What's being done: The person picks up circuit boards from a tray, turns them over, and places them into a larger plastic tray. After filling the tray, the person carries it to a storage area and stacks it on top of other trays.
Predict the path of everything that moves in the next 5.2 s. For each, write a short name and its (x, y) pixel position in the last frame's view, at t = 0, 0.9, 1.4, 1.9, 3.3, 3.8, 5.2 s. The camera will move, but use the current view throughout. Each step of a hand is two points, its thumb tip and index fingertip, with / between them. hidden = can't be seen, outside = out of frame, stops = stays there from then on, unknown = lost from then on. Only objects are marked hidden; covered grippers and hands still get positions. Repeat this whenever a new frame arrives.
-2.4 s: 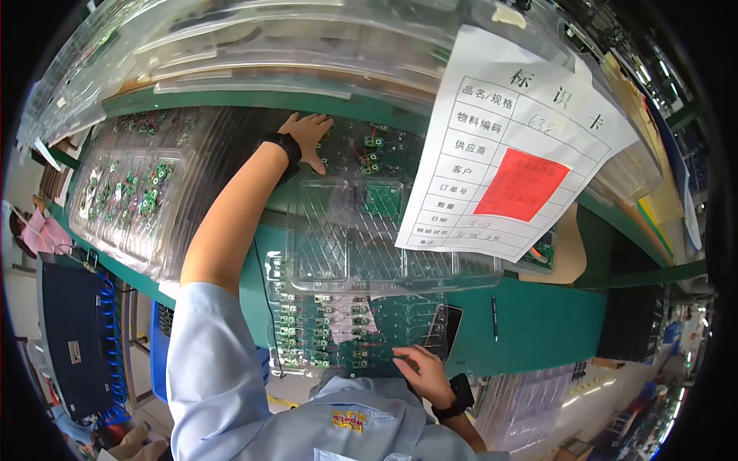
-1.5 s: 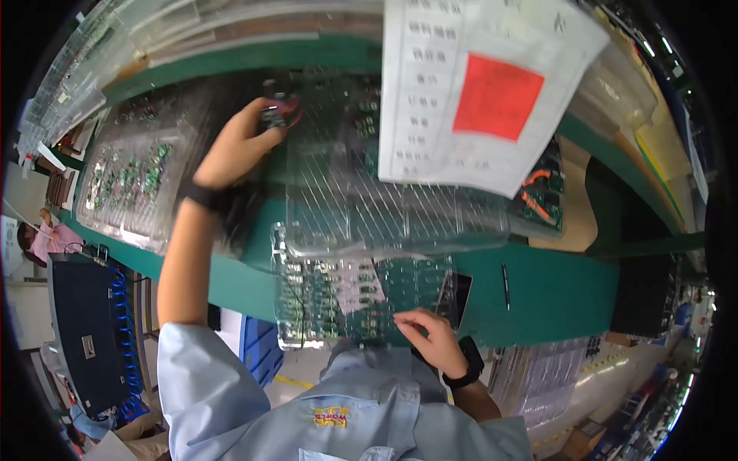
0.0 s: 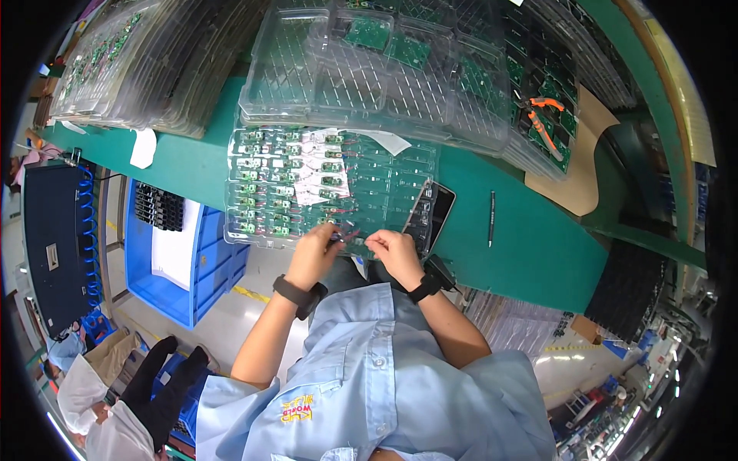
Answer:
bunch of small wired circuit boards: (343, 237) (350, 232) (353, 223) (337, 213) (379, 175) (383, 176) (368, 200)
left hand: (342, 248)/(338, 236) (348, 239)/(341, 226) (350, 230)/(348, 213) (338, 214)/(335, 204) (368, 177)/(368, 170) (370, 182)/(369, 177) (372, 222)/(378, 205)
right hand: (367, 247)/(369, 246) (374, 234)/(371, 235) (365, 227)/(366, 218) (380, 214)/(387, 204) (378, 191)/(385, 182) (401, 200)/(403, 198) (441, 182)/(444, 174)

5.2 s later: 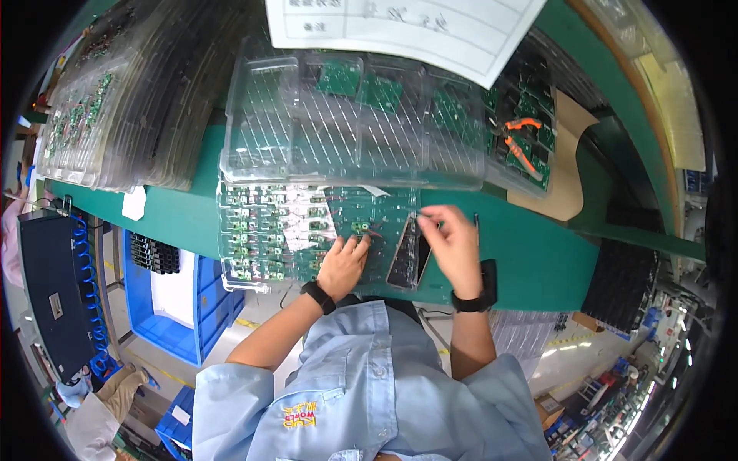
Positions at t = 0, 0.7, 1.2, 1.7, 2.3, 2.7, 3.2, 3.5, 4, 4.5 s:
small green wired circuit board: hidden (337, 40) (376, 20) (365, 205) (365, 212) (363, 201) (359, 203) (357, 203) stops
small green wired circuit board: hidden hidden hidden hidden hidden hidden hidden hidden (396, 14) (409, 5)
left hand: (362, 258)/(366, 240) (321, 270)/(327, 250) (292, 268)/(300, 249) (336, 246)/(344, 228) (350, 232)/(354, 213) (355, 232)/(359, 211) (367, 222)/(368, 194) (357, 225)/(357, 200) (303, 247)/(302, 229) (288, 233)/(287, 216)
right hand: (423, 220)/(426, 212) (338, 49)/(333, 31) (382, 31)/(392, 19) (362, 217)/(364, 206) (363, 197)/(360, 190) (370, 189)/(370, 180) (375, 197)/(372, 184) (405, 173)/(401, 162) (405, 17)/(393, 3) (413, 9)/(410, 1)

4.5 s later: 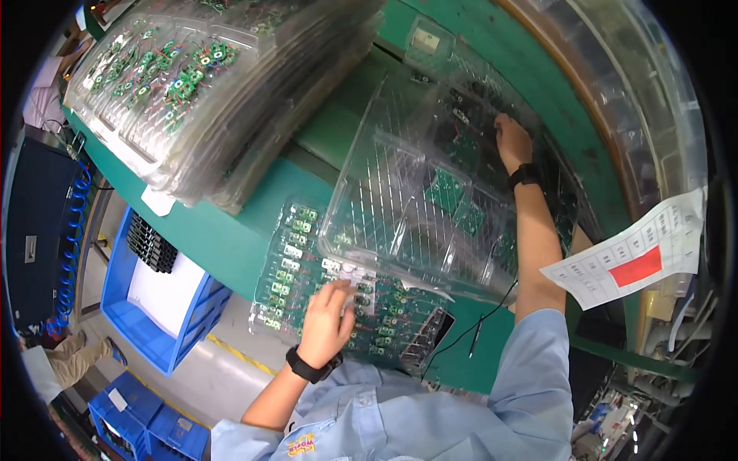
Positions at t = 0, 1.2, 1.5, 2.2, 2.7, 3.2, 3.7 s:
small green wired circuit board: (498, 127) (383, 254) (391, 255) (383, 244) stops
left hand: (347, 308)/(351, 293) (331, 305)/(336, 290) (366, 279)/(373, 257) (365, 274)/(375, 254) (372, 263)/(370, 259) (368, 253)/(372, 248) (371, 272)/(378, 257)
right hand: (500, 132)/(500, 124) (384, 244)/(384, 239) (396, 254)/(395, 253) (398, 244)/(397, 239) (390, 238)/(391, 235) (392, 243)/(392, 241) (391, 256)/(389, 245)

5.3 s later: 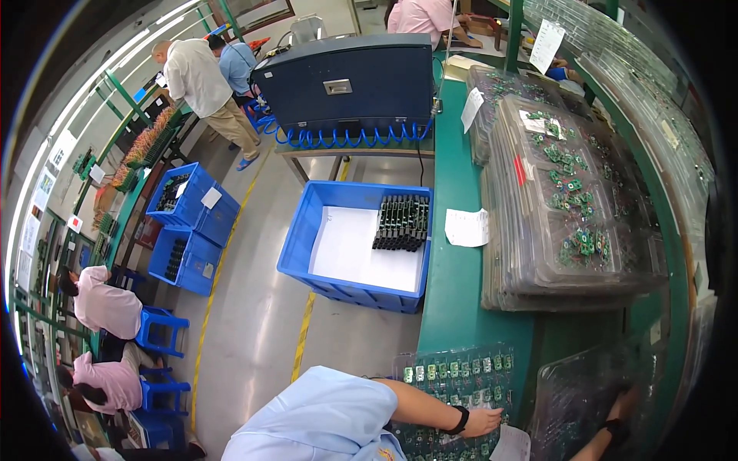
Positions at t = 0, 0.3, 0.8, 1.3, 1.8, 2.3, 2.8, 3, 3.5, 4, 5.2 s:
clear plastic tray of circuit boards: (452, 415) (452, 415) (452, 415) (452, 415) (452, 415) (452, 415) (452, 415) (452, 415) (442, 402) (445, 401) (422, 396)
bunch of small wired circuit boards: (430, 457) (430, 457) (430, 457) (430, 457) (430, 457) (430, 457) (430, 457) (430, 457) (417, 441) (418, 435) (397, 439)
small green circuit board: hidden hidden (657, 341) hidden hidden hidden (648, 364) (586, 453) outside outside outside
left hand: (480, 432)/(494, 425) (473, 427)/(483, 421) (471, 419)/(486, 420) (491, 430)/(514, 432) (475, 428)/(499, 428) (448, 377)/(471, 374) (429, 348)/(447, 342) (425, 337)/(438, 331) (391, 345)/(389, 346) (401, 357)/(399, 361) (340, 367)/(355, 360)
right hand: (623, 396)/(634, 386) (618, 412)/(623, 400) outside/(479, 456) (495, 457)/(508, 445) outside (638, 359)/(643, 356) (632, 377)/(635, 371) outside/(568, 460) outside outside outside

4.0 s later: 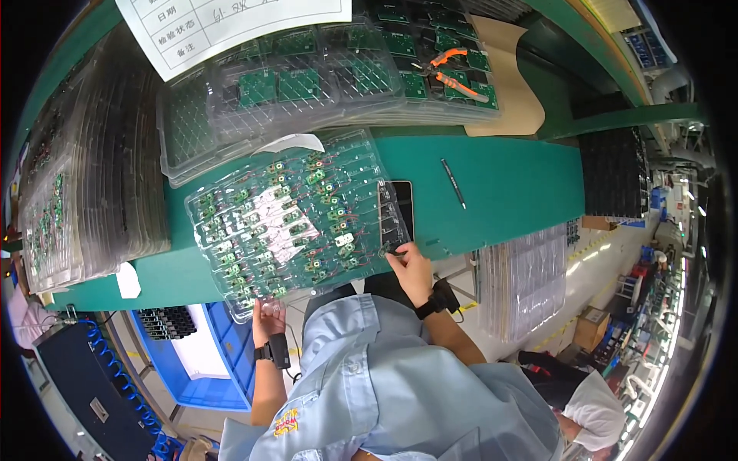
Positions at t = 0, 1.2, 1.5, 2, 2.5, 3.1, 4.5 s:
clear plastic tray of circuit boards: (297, 225) (296, 267) (317, 347) (315, 399) (298, 414) (320, 426) outside
black pen: (453, 183) (453, 183) (453, 183) (453, 183) (453, 183) (453, 183) (310, 380)
bunch of small wired circuit boards: (344, 240) (351, 266) (350, 322) (346, 353) hidden hidden (319, 444)
small green circuit board: (395, 252) (398, 279) (398, 320) (390, 375) (385, 380) (379, 385) (343, 456)
left hand: (256, 301)/(263, 300) (286, 358)/(275, 346) (334, 412)/(317, 406) (381, 434)/(355, 434) (355, 450)/(332, 446) (339, 456)/(316, 449) outside
right hand: (392, 259)/(399, 250) (410, 241)/(400, 233) (395, 283)/(380, 275) (368, 336)/(347, 327) (363, 375)/(327, 364) (373, 371)/(337, 366) (283, 360)/(282, 358)

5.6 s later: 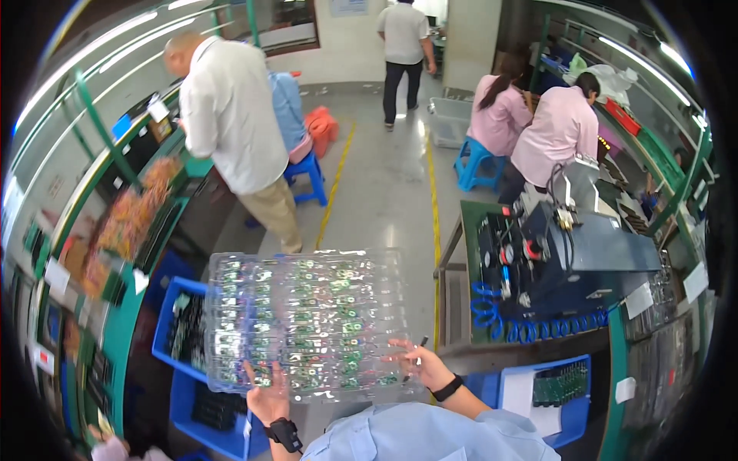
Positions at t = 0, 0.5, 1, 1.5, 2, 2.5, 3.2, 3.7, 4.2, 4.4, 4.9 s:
clear plastic tray of circuit boards: (309, 325) (380, 162) (381, 91) (392, 70) (363, 54) (335, 46) (289, 48) (256, 55) (222, 71) (215, 71) (203, 76)
black pen: (415, 357) (427, 208) (423, 110) (429, 79) (390, 54) (358, 44) (310, 41) (272, 46) (236, 58) (228, 60) (210, 69)
small green circuit board: (387, 379) (403, 215) (410, 107) (380, 73) (364, 56) (354, 47) (308, 44) (271, 50) (238, 65) (229, 68) (210, 76)
left hand: (258, 389)/(246, 360) (316, 181)/(320, 170) (350, 97)/(352, 95) (373, 67)/(375, 69) (354, 53)/(353, 55) (333, 47)/(330, 48) (290, 47)/(286, 49) (257, 53)/(254, 56) (223, 72)/(222, 73) (212, 77)/(211, 79) (186, 95)/(186, 95)
right hand: (408, 357)/(390, 343) (429, 206)/(422, 201) (428, 113)/(423, 113) (433, 79)/(432, 82) (394, 55)/(392, 58) (361, 46)/(358, 49) (311, 43)/(310, 47) (273, 48)/(270, 52) (237, 60)/(235, 63) (229, 62)/(228, 65) (212, 70)/(212, 72)

